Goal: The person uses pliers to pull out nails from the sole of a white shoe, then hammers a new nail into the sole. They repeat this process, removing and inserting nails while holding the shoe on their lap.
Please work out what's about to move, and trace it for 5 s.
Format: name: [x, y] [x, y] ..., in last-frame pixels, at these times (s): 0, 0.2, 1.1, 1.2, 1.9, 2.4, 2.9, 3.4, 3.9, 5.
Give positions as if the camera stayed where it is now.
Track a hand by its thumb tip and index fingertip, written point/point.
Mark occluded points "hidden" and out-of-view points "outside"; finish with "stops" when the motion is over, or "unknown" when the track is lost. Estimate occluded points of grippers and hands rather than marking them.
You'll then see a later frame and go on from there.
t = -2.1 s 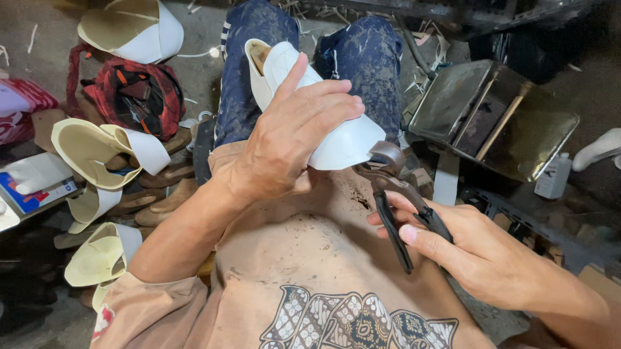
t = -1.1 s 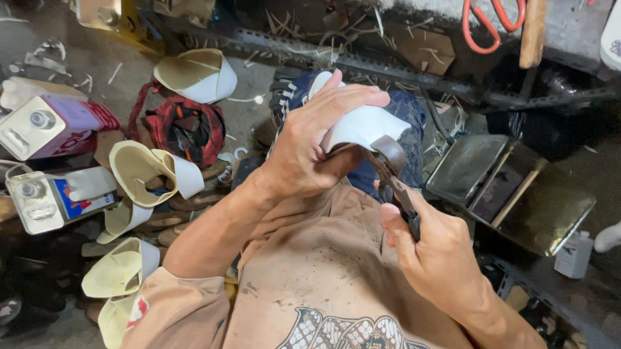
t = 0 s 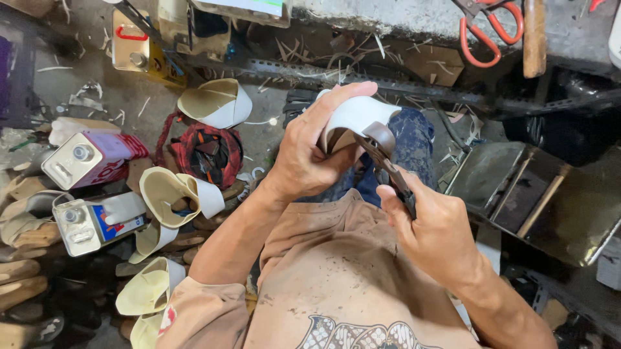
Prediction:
white shoe on a wooden last: [354, 118] [345, 101] [347, 132] [344, 141] [337, 156] [331, 187] [330, 197] [341, 186] [369, 169] [369, 161]
black-handled pliers: [388, 167] [380, 144] [377, 180] [374, 188] [368, 205] [383, 236] [392, 233] [402, 229] [412, 226] [412, 226]
wooden-handled hammer: [534, 35] [534, 35] [534, 35] [534, 35] [534, 35] [534, 35] [534, 35] [534, 35] hidden [437, 142]
left hand: [358, 147]/[366, 92] [350, 137]/[357, 76] [343, 178]/[350, 106] [341, 181]/[349, 111] [349, 177]/[344, 133] [355, 215]/[343, 175] [345, 262]/[339, 237] [358, 215]/[345, 165] [375, 131]/[374, 110] [364, 126]/[379, 109]
right hand: [386, 198]/[387, 173] [377, 176]/[381, 150] [378, 206]/[381, 212] [376, 211]/[368, 203] [366, 217]/[365, 215] [408, 257]/[400, 233] [415, 253]/[411, 233] [454, 193]/[458, 167] unknown

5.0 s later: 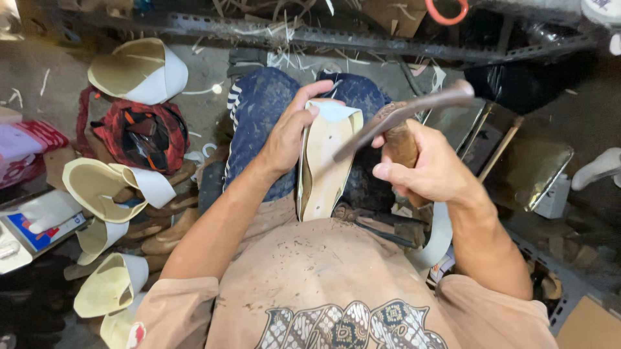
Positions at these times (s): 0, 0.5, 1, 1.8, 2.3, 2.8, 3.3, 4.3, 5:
white shoe on a wooden last: [327, 160] [324, 161] [325, 165] [325, 163] [323, 164] [322, 166] [326, 165] [330, 169] [311, 185]
wooden-handled hammer: [401, 136] [385, 156] [374, 202] [374, 202] [374, 202] [374, 202] [374, 202] [411, 153] [462, 91]
small nail: hidden hidden hidden hidden [343, 110] [336, 122] [335, 124] [335, 124] hidden
left hand: [318, 121]/[334, 96] [323, 116]/[325, 90] [327, 125]/[327, 91] [326, 125]/[326, 91] [321, 138]/[326, 93] [323, 144]/[330, 91] [322, 147]/[331, 94] [326, 150]/[340, 106] [281, 205]/[257, 149]
right hand: [374, 164]/[380, 153] [369, 172]/[380, 208] outside outside [351, 105]/[350, 108] [341, 125]/[340, 129] [379, 136]/[382, 140] [391, 155]/[391, 145] unknown

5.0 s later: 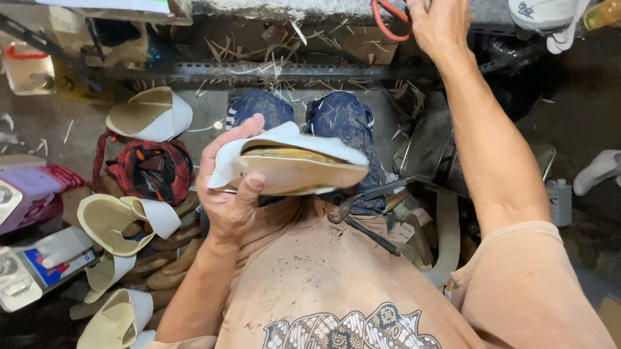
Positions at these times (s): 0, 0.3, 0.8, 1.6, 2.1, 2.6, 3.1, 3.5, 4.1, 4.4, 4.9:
white shoe on a wooden last: [289, 163] [295, 137] [312, 123] [275, 180] [288, 183] [250, 140] [305, 135] [292, 141] [306, 164] stops
black-handled pliers: [364, 213] [364, 213] [376, 210] [348, 242] [353, 249] [308, 210] [373, 230] [328, 209] [326, 227] stops
wooden-handled hammer: [407, 68] [421, 37] stops
left hand: [263, 179]/[242, 137] [258, 187]/[239, 167] [338, 149]/[325, 87] [302, 209]/[268, 152] [301, 210]/[284, 156] [282, 164]/[233, 97] [303, 174]/[305, 123] [270, 177]/[254, 145] [282, 205]/[286, 184] [274, 207]/[286, 186] [281, 199]/[285, 180]

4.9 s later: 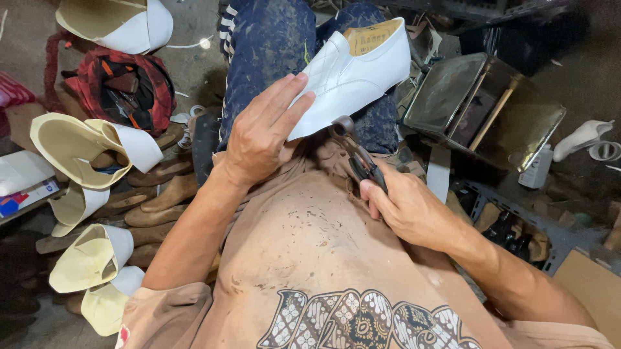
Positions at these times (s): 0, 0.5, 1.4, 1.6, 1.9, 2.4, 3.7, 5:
white shoe on a wooden last: [347, 78] [338, 36] [331, 19] [333, 22] [336, 27] [347, 30] [292, 33] [341, 43]
black-handled pliers: [359, 157] [345, 102] [339, 82] [338, 85] [336, 107] [338, 101] [381, 116] [390, 83]
left hand: [309, 123]/[316, 99] [306, 85]/[291, 50] [299, 58]/[286, 26] [300, 58]/[288, 26] [299, 81]/[291, 40] [309, 50]/[305, 36] [377, 71]/[386, 7] [355, 79]/[353, 32]
right hand: [367, 190]/[361, 191] [352, 142]/[358, 119] [342, 98]/[334, 90] [341, 98]/[335, 91] [343, 130]/[347, 122] [349, 133]/[343, 125] [377, 146]/[378, 134] [394, 123]/[395, 109]

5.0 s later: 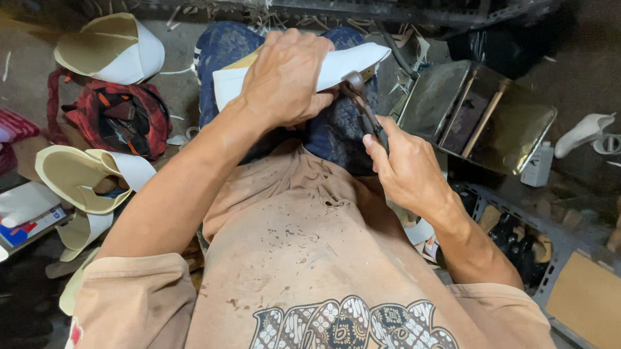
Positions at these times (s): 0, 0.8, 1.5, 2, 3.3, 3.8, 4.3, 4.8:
white shoe on a wooden last: [315, 74] [315, 66] [309, 97] [322, 64] [325, 79] [330, 55] stops
black-handled pliers: [365, 110] [368, 152] [395, 128] [390, 95] [377, 113] [379, 90] [376, 85] [368, 91]
left hand: [332, 105]/[326, 63] [335, 91]/[335, 51] [339, 110]/[350, 76] [343, 91]/[354, 46] [347, 106]/[349, 64] [353, 86]/[356, 50] [354, 78]/[354, 44] [351, 81]/[364, 41]
right hand: [370, 147]/[372, 132] [370, 171]/[359, 179] [400, 160]/[394, 146] [389, 118]/[385, 130] [379, 145]/[381, 153] [386, 123]/[386, 133] [376, 110]/[378, 120] [367, 113]/[368, 119]

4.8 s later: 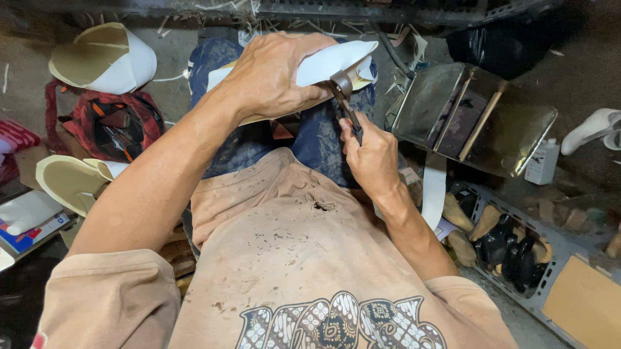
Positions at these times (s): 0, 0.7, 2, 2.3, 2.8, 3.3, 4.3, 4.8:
white shoe on a wooden last: [306, 76] [304, 98] [300, 91] [305, 137] [294, 135] [278, 141] [268, 124] [272, 131]
black-handled pliers: [347, 107] [348, 136] [362, 116] [404, 127] [396, 116] [380, 145] stops
left hand: [326, 101]/[339, 60] [337, 116]/[334, 87] [321, 115]/[318, 83] [319, 203]/[325, 178] [281, 168]/[277, 145] [243, 123]/[280, 105] [218, 116]/[276, 92] [218, 118]/[285, 95]
right hand: [347, 130]/[348, 134] [351, 153]/[357, 158] [361, 144]/[383, 109] [386, 142]/[383, 134] [370, 141]/[375, 130] [366, 158]/[361, 152] [371, 150]/[364, 147] [371, 150]/[364, 147]

